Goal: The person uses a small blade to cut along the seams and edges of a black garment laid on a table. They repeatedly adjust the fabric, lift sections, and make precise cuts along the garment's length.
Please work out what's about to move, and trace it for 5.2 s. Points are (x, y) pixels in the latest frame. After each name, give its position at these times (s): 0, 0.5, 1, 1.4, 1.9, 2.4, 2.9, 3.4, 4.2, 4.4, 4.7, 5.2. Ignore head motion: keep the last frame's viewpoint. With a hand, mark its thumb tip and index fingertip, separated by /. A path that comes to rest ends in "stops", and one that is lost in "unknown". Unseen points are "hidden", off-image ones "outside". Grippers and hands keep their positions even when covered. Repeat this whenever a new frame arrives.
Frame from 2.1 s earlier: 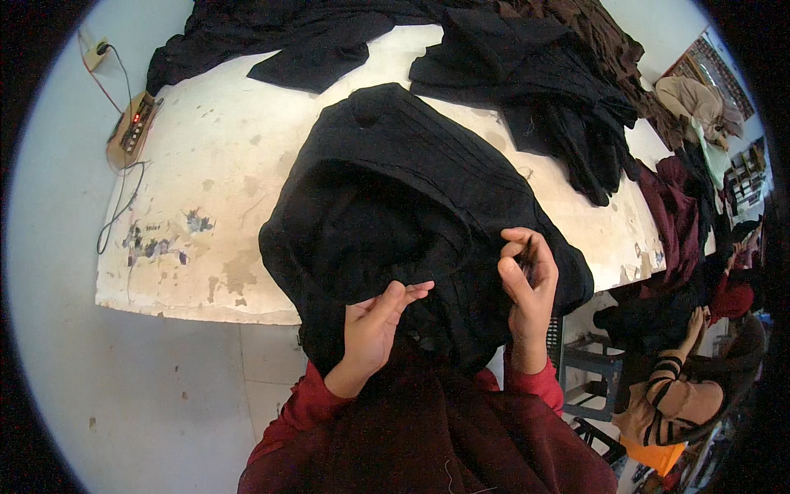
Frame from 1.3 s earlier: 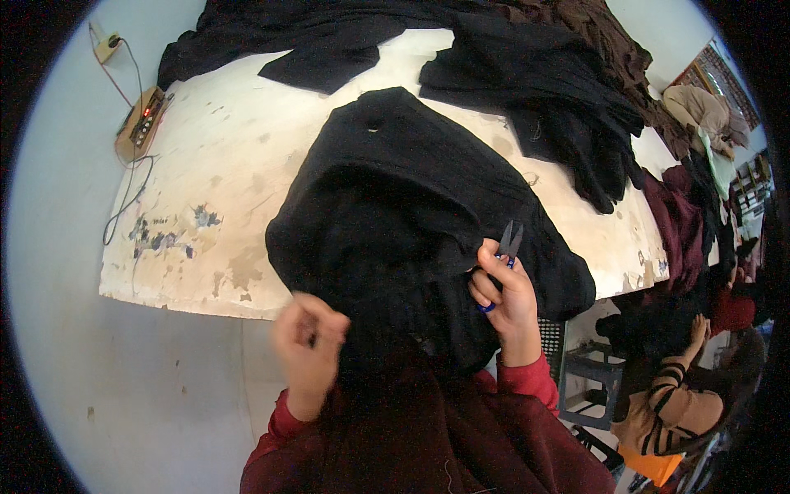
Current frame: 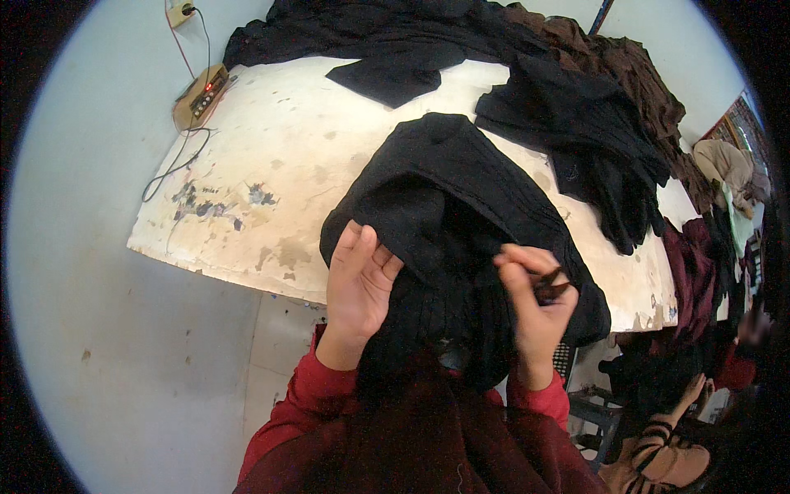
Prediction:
black pleated garment: (457, 235) (459, 233) (458, 230) (455, 229) (454, 232) (453, 223) (457, 236) (466, 239) (469, 222) (446, 200) (455, 261) (432, 240)
blue-handled thread snips: (547, 288) (487, 273) (478, 273) (492, 279) (462, 282) (458, 282) (499, 309) (523, 307) (633, 303) (649, 236) (580, 225) (580, 305)
left hand: (353, 228)/(373, 205) (375, 235)/(381, 236) (386, 248)/(384, 240) (377, 243)/(380, 226) (381, 243)/(383, 233) (390, 257)/(386, 255) (354, 239)/(362, 219) (358, 246)/(362, 210) (274, 82)/(277, 76) outside (436, 299)/(467, 235) (375, 354)/(365, 346)
right hand: (499, 267)/(502, 249) (439, 262)/(441, 262) (425, 270)/(429, 257) (457, 293)/(471, 240) (443, 283)/(449, 266) (420, 278)/(429, 242) (474, 295)/(481, 266) (497, 287)/(510, 282) (606, 268)/(619, 275) (613, 203)/(634, 208) (545, 221)/(558, 188) (554, 302)/(558, 277)

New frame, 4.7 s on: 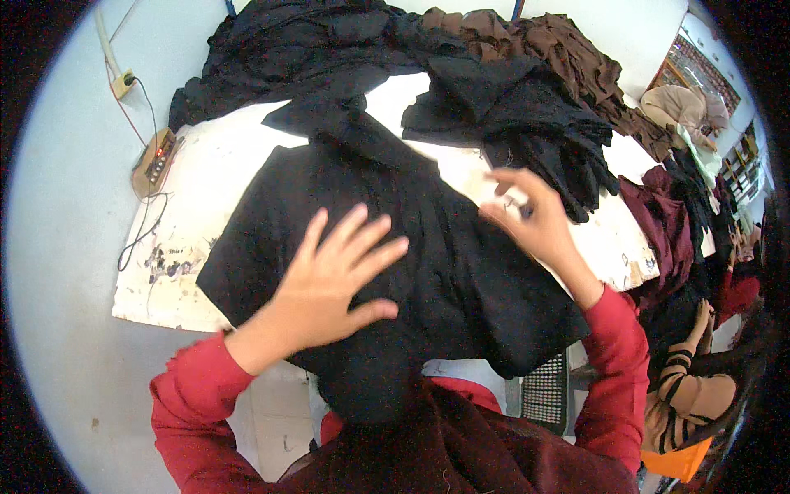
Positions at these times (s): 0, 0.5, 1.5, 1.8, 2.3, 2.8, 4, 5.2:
black pleated garment: (401, 272) (378, 257) (368, 263) (367, 267) (365, 268) stops
blue-handled thread snips: (520, 207) (542, 285) (450, 371) (502, 311) (472, 316) (487, 311) (534, 280) (462, 300)
left hand: (389, 312)/(403, 246) (347, 374)/(335, 367) (404, 311)/(391, 306) (418, 329)/(390, 312) (418, 329)/(394, 313) (413, 333)/(395, 318) (402, 341)/(407, 336) (405, 330)/(396, 320)
right hand: (483, 213)/(490, 178) (515, 289)/(513, 263) (418, 380)/(412, 368) (465, 312)/(464, 299) (455, 307)/(451, 298) (467, 318)/(471, 291) (491, 283)/(494, 275) (443, 307)/(447, 287)

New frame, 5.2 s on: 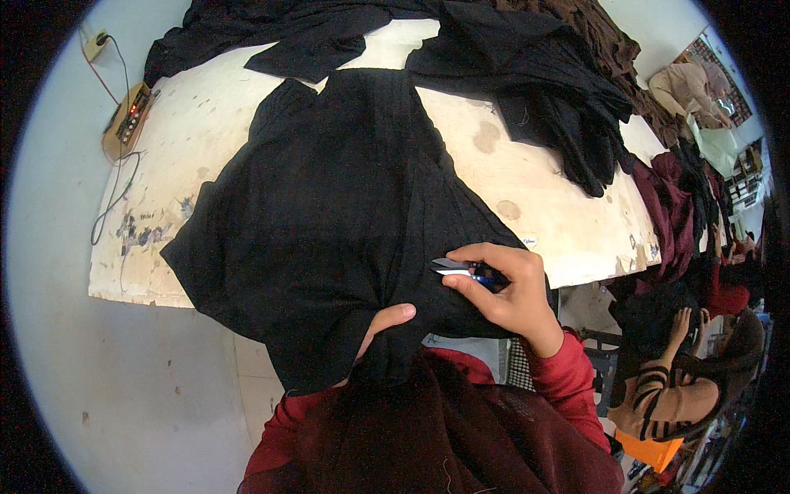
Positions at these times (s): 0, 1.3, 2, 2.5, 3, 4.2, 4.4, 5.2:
blue-handled thread snips: (469, 273) (474, 260) (470, 278) (446, 275) (455, 289) (459, 282) (450, 291) (439, 288)
left hand: (399, 300)/(387, 286) (404, 299)/(349, 279) (411, 306)/(364, 277) (420, 305)/(377, 275) (420, 313)/(392, 274) (407, 313)/(363, 282) (401, 316)/(357, 276) (393, 317)/(353, 284)
right hand: (448, 280)/(453, 256) (442, 273)/(451, 241) (447, 282)/(452, 266) (430, 282)/(440, 265) (409, 294)/(422, 283) (433, 300)/(441, 256) (414, 295)/(412, 259) (419, 291)/(428, 273)

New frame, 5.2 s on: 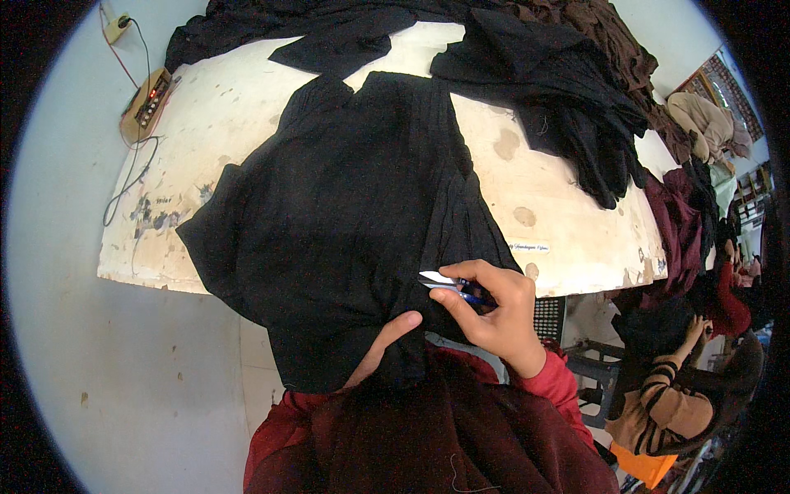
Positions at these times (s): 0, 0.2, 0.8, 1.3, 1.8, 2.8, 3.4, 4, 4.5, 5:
blue-handled thread snips: (457, 288) (462, 290) (461, 290) (476, 295) (473, 291) (462, 295) (459, 311) (442, 326) (462, 307) (437, 361)
left hand: (408, 314)/(369, 280) (412, 316)/(377, 282) (412, 315)/(395, 283) (414, 312)/(355, 280) (413, 313)/(354, 282) (413, 315)/(365, 284) (400, 290)/(431, 288) (403, 315)/(386, 289) (408, 311)/(356, 284) (441, 358)/(418, 306)
right hand: (437, 290)/(447, 273) (441, 292)/(452, 274) (423, 282)/(423, 286) (451, 305)/(458, 269) (449, 293)/(457, 275) (437, 299)/(445, 276) (424, 308)/(428, 283) (430, 315)/(414, 281) (438, 308)/(447, 287) (410, 372)/(409, 318)

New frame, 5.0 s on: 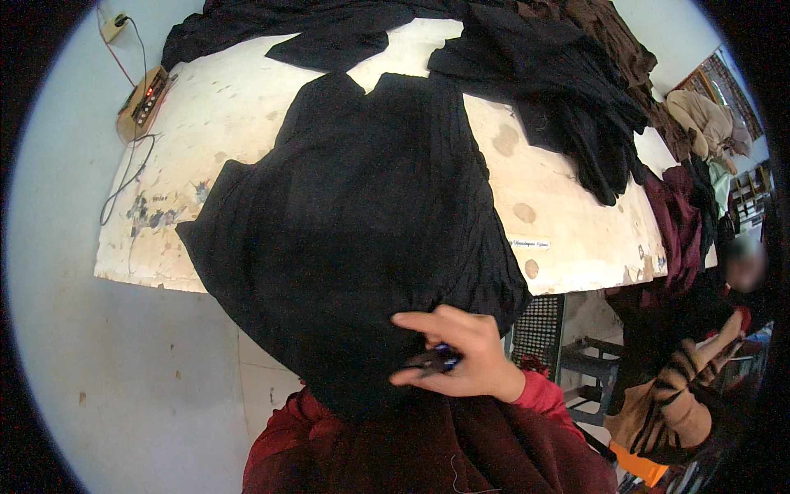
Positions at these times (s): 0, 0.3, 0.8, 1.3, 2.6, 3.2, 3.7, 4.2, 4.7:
black pleated garment: (358, 240) (365, 238) (375, 239) (372, 239) (372, 239) (371, 240) (372, 244) (367, 245) (374, 243)
blue-handled thread snips: (436, 359) (454, 364) (481, 326) (489, 320) (488, 322) (487, 324) (471, 322) (503, 309) (488, 330)
left hand: (441, 356)/(417, 304) (406, 367)/(405, 332) (426, 332)/(408, 291) (412, 331)/(396, 296) (431, 326)/(419, 292) (421, 336)/(404, 301) (423, 327)/(405, 292) (426, 330)/(406, 289) (431, 335)/(418, 300)
right hand: (408, 370)/(408, 315) (422, 358)/(417, 343) (453, 312)/(452, 293) (467, 325)/(478, 299) (468, 328)/(479, 304) (465, 330)/(476, 308) (463, 327)/(467, 308) (461, 320)/(460, 283) (447, 320)/(456, 318)

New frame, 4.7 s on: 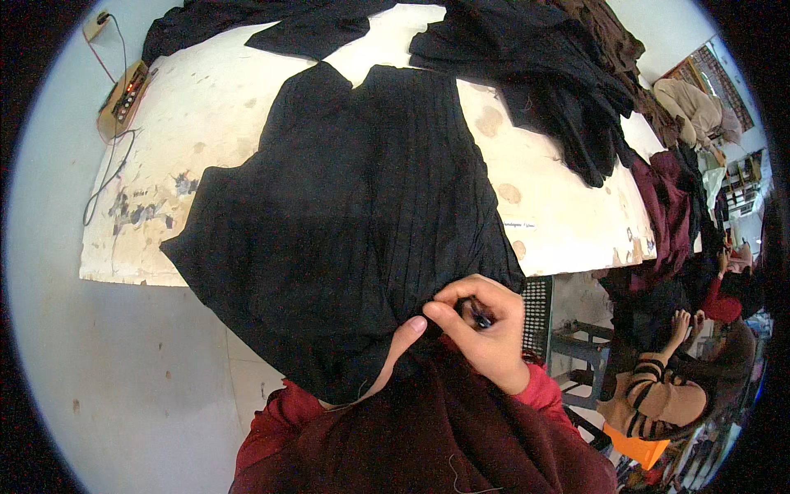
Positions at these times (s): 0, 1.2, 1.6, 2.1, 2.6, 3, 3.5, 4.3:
black pleated garment: (354, 227) (353, 230) (352, 230) (348, 229) (357, 196) stops
blue-handled thread snips: (475, 314) (469, 311) (461, 312) (513, 267) (497, 140) (464, 250) (500, 247) (491, 243)
left hand: (417, 320)/(402, 285) (406, 316)/(393, 285) (409, 314)/(393, 284) (409, 315)/(376, 272) (369, 234)/(375, 216) (404, 257)/(371, 228) (392, 254)/(372, 230) (381, 254)/(400, 243)
right hand: (432, 305)/(442, 302) (447, 315)/(456, 293) (443, 318)/(451, 294) (461, 264)/(486, 226) (484, 136)/(499, 105) (424, 239)/(428, 233) (463, 239)/(466, 212) (444, 243)/(443, 226)

